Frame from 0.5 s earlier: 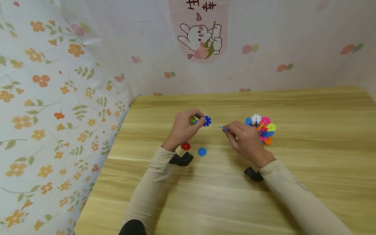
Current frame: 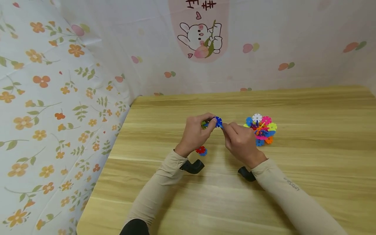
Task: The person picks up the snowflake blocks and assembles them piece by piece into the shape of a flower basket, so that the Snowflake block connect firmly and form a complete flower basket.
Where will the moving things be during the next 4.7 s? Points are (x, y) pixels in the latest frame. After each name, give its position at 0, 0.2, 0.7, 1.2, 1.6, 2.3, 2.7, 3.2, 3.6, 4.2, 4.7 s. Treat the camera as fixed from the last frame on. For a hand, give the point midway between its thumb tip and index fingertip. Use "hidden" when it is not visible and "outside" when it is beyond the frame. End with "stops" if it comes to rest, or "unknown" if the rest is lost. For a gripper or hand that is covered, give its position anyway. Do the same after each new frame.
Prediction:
multicolored snowflake block chain: (206, 124) (201, 120) (202, 121) (203, 125) (207, 127) (210, 129) (214, 129) (215, 120) (220, 120) (252, 111) (262, 108)
light blue snowflake block: (223, 127) (218, 123) (218, 126) (218, 129) (224, 131) (226, 131) (227, 133) (234, 127) (239, 130) hidden hidden
light blue snowflake block: (204, 153) (204, 153) (204, 151) (227, 136) (233, 134) (235, 133) (233, 136) (239, 135) (243, 137) (270, 129) (282, 123)
left hand: (220, 120) (215, 118) (218, 122) (221, 130) (226, 133) (229, 131) (230, 134) (210, 120) (208, 136) (233, 122) (240, 121)
right hand: (224, 127) (217, 133) (206, 151) (230, 138) (234, 137) (235, 136) (234, 138) (242, 134) (246, 137) (272, 129) (286, 124)

